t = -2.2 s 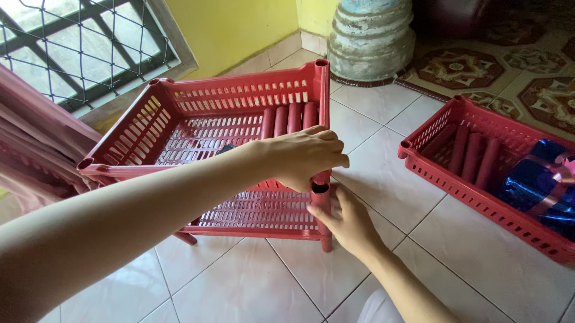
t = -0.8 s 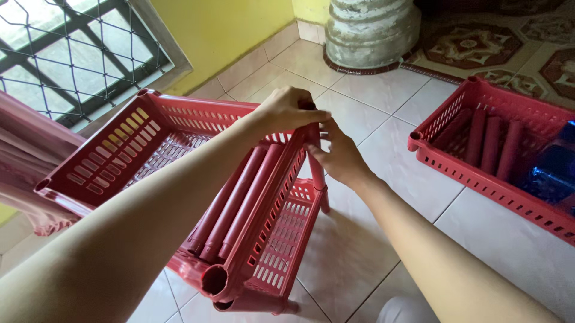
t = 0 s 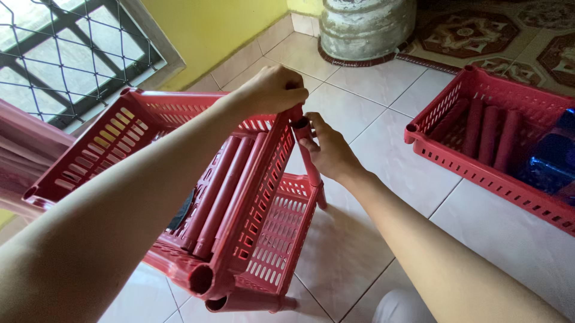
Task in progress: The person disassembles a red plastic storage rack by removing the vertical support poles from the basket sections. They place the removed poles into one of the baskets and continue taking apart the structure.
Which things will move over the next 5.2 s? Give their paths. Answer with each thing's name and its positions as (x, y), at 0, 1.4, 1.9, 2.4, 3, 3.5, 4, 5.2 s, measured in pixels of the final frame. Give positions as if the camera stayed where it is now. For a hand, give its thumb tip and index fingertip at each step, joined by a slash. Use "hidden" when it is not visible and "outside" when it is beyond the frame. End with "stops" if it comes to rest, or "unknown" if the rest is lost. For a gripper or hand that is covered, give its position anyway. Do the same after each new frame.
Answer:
red plastic basket tray: (175, 184) (173, 187) (142, 130) (245, 77) (365, 62) (334, 101) (328, 103) (315, 113)
long red plastic pole: (307, 151) (294, 158) stops
left hand: (303, 92)/(298, 98) (82, 217)/(125, 223) (33, 163)/(76, 171) (162, 82)/(199, 91) (293, 85)/(295, 95) (296, 129)/(296, 125) (292, 123)/(292, 123) (252, 150)/(245, 140)
right hand: (304, 139)/(302, 120) (212, 227)/(242, 208) (237, 172)/(254, 152) (373, 120)/(381, 116) (466, 89)/(481, 75) (385, 103)/(393, 98) (370, 111)/(386, 106) (319, 128)/(325, 110)

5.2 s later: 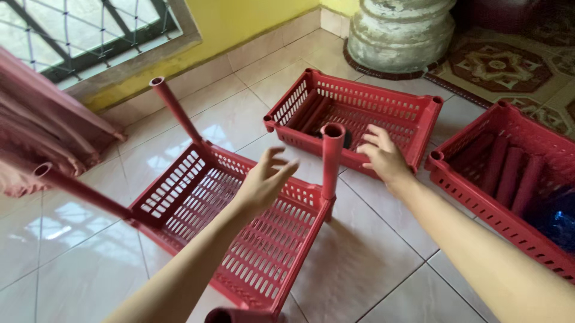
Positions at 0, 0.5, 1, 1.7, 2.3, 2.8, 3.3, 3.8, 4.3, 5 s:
red plastic basket tray: (234, 224) (237, 227) (254, 210) (277, 212) (281, 238) (273, 243) (285, 235) stops
long red plastic pole: (235, 317) (235, 317) (235, 317) (379, 259) (393, 280) (329, 262) (274, 226) (258, 236) stops
long red plastic pole: (331, 161) (325, 169) (331, 139) (331, 139) (331, 139) (331, 139) (331, 139) (331, 139) (331, 133) (284, 211)
left hand: (294, 165)/(283, 149) outside/(248, 302) (305, 286)/(301, 284) (352, 276)/(347, 270) (371, 292)/(372, 288) (387, 282)/(338, 230) (307, 248)/(288, 248) (287, 248)/(266, 238) (311, 280)/(296, 267) (313, 242)/(306, 230)
right hand: (363, 148)/(370, 127) (324, 181)/(330, 160) (361, 176)/(364, 166) (440, 201)/(403, 237) (481, 207)/(444, 257) (465, 162)/(423, 217) (392, 183)/(372, 191) (375, 172)/(384, 166) (356, 102)/(368, 89) (288, 187)/(294, 177)

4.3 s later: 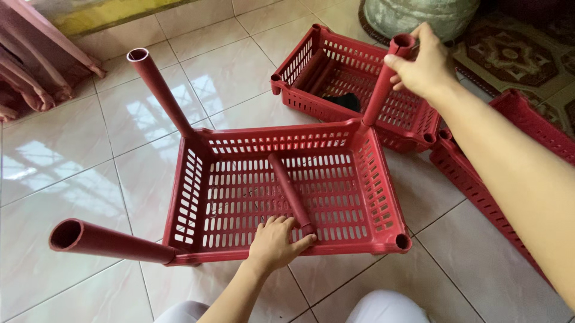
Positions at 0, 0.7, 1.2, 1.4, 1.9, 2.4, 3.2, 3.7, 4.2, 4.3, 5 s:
red plastic basket tray: (283, 195) (285, 193) (285, 193) (285, 193) (285, 193) (279, 194) (280, 196) (280, 196) (281, 195) (280, 196) (293, 209)
long red plastic pole: (385, 81) (309, 167) (278, 193) (279, 197) (221, 235) stops
long red plastic pole: (114, 244) (114, 244) (114, 244) (114, 244) (114, 244) (110, 234) (187, 206) (304, 183) (290, 205) stops
long red plastic pole: (162, 92) (162, 92) (162, 92) (162, 92) (162, 92) (162, 92) (162, 92) (162, 92) (162, 92) (162, 92) (158, 117)
left hand: (314, 239)/(295, 226) (323, 203)/(312, 191) (297, 197)/(274, 192) (279, 189)/(270, 190) (99, 192)/(57, 176) (125, 200)/(106, 209) (167, 166)/(159, 169) (218, 206)/(208, 203) (190, 210)/(168, 199) (190, 213)/(171, 205) (183, 123)/(151, 107)
right hand: (390, 56)/(407, 43) (310, 141)/(313, 132) (317, 170)/(319, 152) (314, 176)/(314, 159) (278, 201)/(276, 184) (260, 213)/(257, 199) (239, 246)/(237, 226) (321, 204)/(337, 207) (318, 213)/(323, 202) (309, 212)/(314, 201) (302, 206)/(319, 216)

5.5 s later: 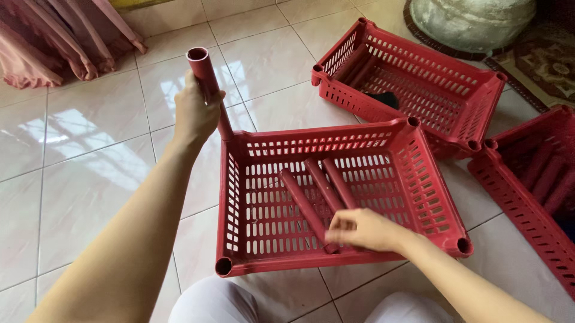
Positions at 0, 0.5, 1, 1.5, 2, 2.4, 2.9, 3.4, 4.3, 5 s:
red plastic basket tray: (332, 199) (332, 199) (330, 199) (330, 199) (331, 193) (329, 192) (311, 188) (283, 158) (295, 157) (288, 184)
long red plastic pole: (211, 92) (211, 93) (203, 88) (274, 136) (295, 206) (243, 182) stops
short red plastic leg: hidden hidden hidden hidden hidden hidden (409, 251) (400, 207) (461, 191) (405, 199)
left hand: (221, 93)/(205, 80) (220, 92)/(202, 75) (211, 83)/(194, 69) (285, 122)/(266, 112) (292, 191)/(275, 189) (322, 284)/(331, 249) (340, 256)/(345, 237) (354, 202)/(360, 192) (375, 193)/(371, 190) (350, 213)/(342, 212)
right hand: (328, 238)/(333, 236) (329, 267)/(336, 256) (329, 267)/(336, 254) (328, 266)/(334, 250) (337, 240)/(342, 238) (439, 210)/(461, 201) (423, 218)/(430, 216) (390, 169)/(396, 176) (439, 178)/(470, 164) (390, 176)/(410, 160)

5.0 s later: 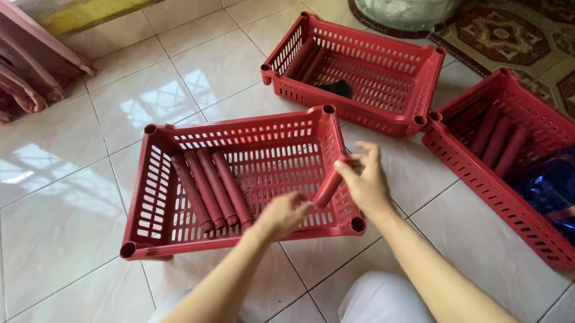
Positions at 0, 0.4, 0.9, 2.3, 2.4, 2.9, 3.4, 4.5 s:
red plastic basket tray: (243, 184) (243, 182) (243, 182) (260, 182) (267, 180) (279, 184) (284, 185) (276, 178)
short red plastic leg: (330, 184) (318, 191) (267, 162) stops
short red plastic leg: hidden hidden hidden (354, 124) (360, 128) (377, 131) (393, 125) (440, 163)
left hand: (309, 204)/(304, 204) (242, 213)/(226, 202) (264, 189)/(258, 182) (350, 156)/(329, 145) (354, 161)/(332, 152) (358, 156)/(337, 164) (358, 143)/(334, 157) (381, 148)/(365, 150)
right hand: (338, 163)/(356, 144) (322, 176)/(337, 155) (332, 176)/(340, 162) (364, 144)/(373, 113) (366, 140)/(373, 107) (373, 148)/(366, 128) (368, 149)/(379, 127) (384, 192)/(378, 190)

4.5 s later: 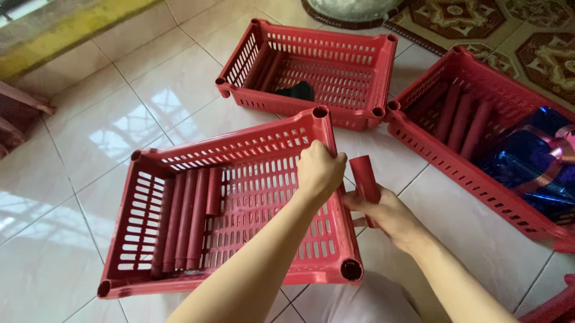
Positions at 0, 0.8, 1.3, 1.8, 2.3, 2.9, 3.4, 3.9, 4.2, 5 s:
red plastic basket tray: (234, 206) (271, 208) (271, 208) (280, 205) (275, 194) (275, 203) (272, 200) (279, 200) (278, 200) (274, 192)
short red plastic leg: (366, 184) (340, 170) (322, 216) stops
short red plastic leg: hidden hidden hidden hidden (151, 257) (128, 233) (130, 225) (125, 215) (122, 213) (61, 249)
left hand: (341, 155)/(327, 159) (235, 199)/(236, 194) (165, 237)/(157, 230) (172, 256)/(179, 259) (134, 246)/(157, 252) (132, 228)/(128, 236) (109, 215)/(123, 218) (142, 206)/(122, 218) (130, 200)/(117, 218) (31, 234)/(64, 225)
right hand: (349, 201)/(345, 198) (350, 184)/(366, 175) (300, 199)/(321, 182) (268, 292)/(262, 259) (266, 242)/(257, 227) (248, 229)/(251, 200) (247, 225)/(253, 199) (252, 221)/(258, 196) (254, 218)/(260, 193) (243, 234)/(243, 216)

